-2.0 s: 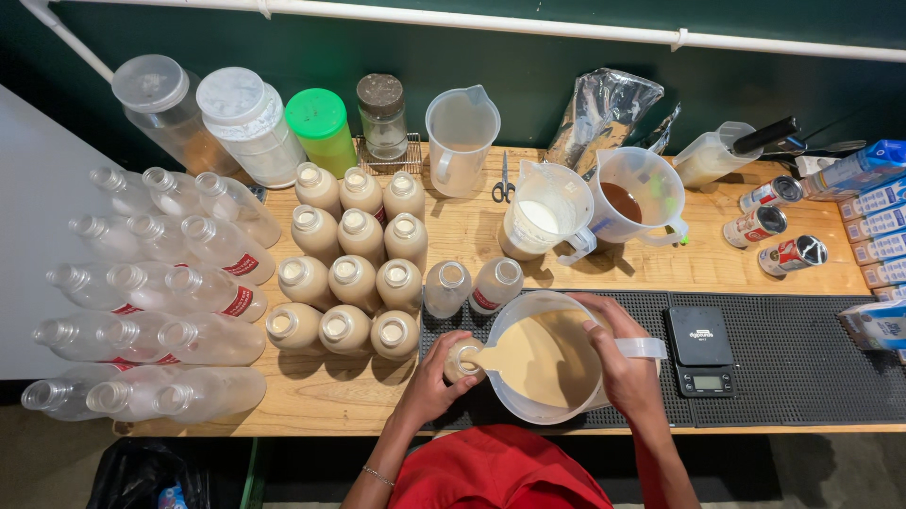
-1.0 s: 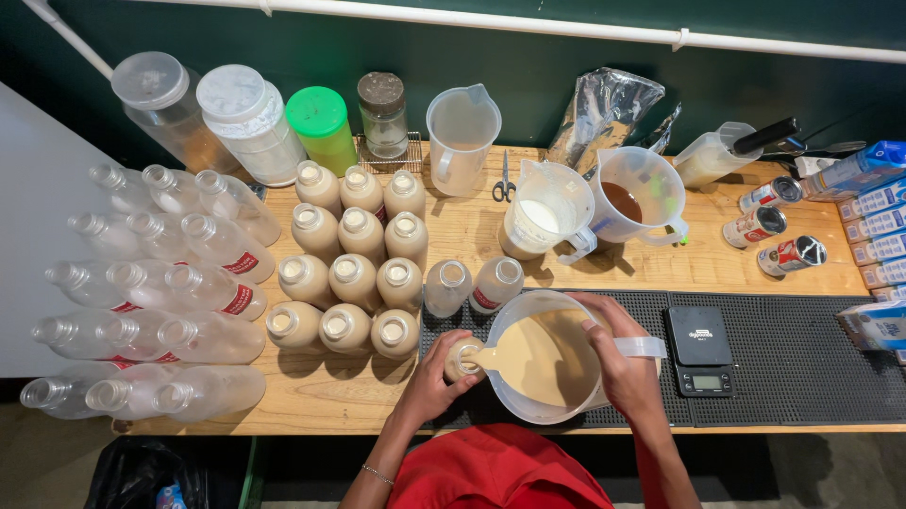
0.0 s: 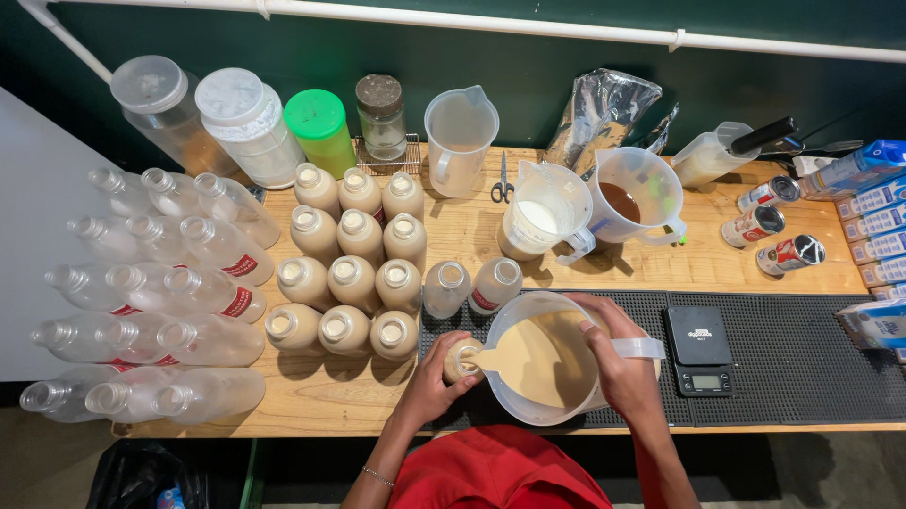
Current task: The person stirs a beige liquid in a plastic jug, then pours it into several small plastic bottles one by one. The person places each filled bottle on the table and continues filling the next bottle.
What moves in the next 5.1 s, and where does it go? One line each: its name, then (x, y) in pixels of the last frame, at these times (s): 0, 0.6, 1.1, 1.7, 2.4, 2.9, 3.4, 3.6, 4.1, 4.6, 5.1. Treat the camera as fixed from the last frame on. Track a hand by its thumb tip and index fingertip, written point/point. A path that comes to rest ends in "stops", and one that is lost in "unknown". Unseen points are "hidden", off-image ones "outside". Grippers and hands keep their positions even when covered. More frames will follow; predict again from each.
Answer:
small plastic bottle with red label: (463, 362) (463, 363) (463, 362) (462, 362) (463, 362) (464, 361) (465, 361) (467, 361) (465, 360) (466, 362) (443, 380)
left hand: (477, 384)/(471, 344) (478, 383)/(471, 344) (478, 384)/(471, 344) (478, 384)/(471, 344) (479, 384)/(471, 343) (477, 384)/(469, 344) (481, 386)/(469, 342) (480, 386)/(469, 341) (488, 397)/(460, 342) (490, 389)/(461, 343) (475, 403)/(442, 359)
right hand: (586, 332)/(565, 307) (588, 333)/(566, 309) (588, 332)/(566, 308) (588, 333)/(566, 309) (593, 330)/(571, 310) (608, 339)/(582, 320) (612, 340)/(590, 315) (620, 346)/(596, 320) (608, 371)/(593, 341) (611, 374)/(592, 345) (616, 374)/(593, 338)

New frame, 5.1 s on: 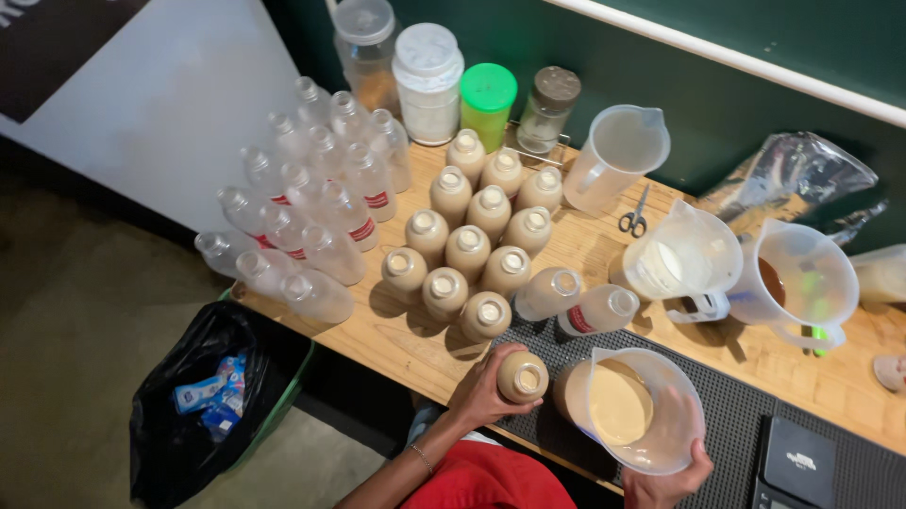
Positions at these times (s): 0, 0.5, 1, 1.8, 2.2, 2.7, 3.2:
large clear plastic pouring jug: (634, 407) (588, 408) (528, 389) (540, 391) (580, 403) (631, 422) (643, 412)
small plastic bottle with red label: (521, 376) (451, 366) (391, 331) (390, 316) stops
small plastic bottle with red label: (548, 294) (548, 294) (548, 294) (548, 294) (548, 294) (561, 293) (552, 346)
left hand: (541, 412)/(524, 357) (478, 396)/(453, 348) (422, 353)/(390, 314) (417, 352)/(368, 315) (478, 397)/(487, 382) (590, 312)/(568, 265) (579, 365)/(571, 327)
right hand: (703, 451)/(687, 404) (657, 439)/(646, 426) (594, 402)/(578, 375) (611, 411)/(590, 380) (649, 432)/(632, 391) (704, 462)/(685, 421) (719, 451)/(695, 405)

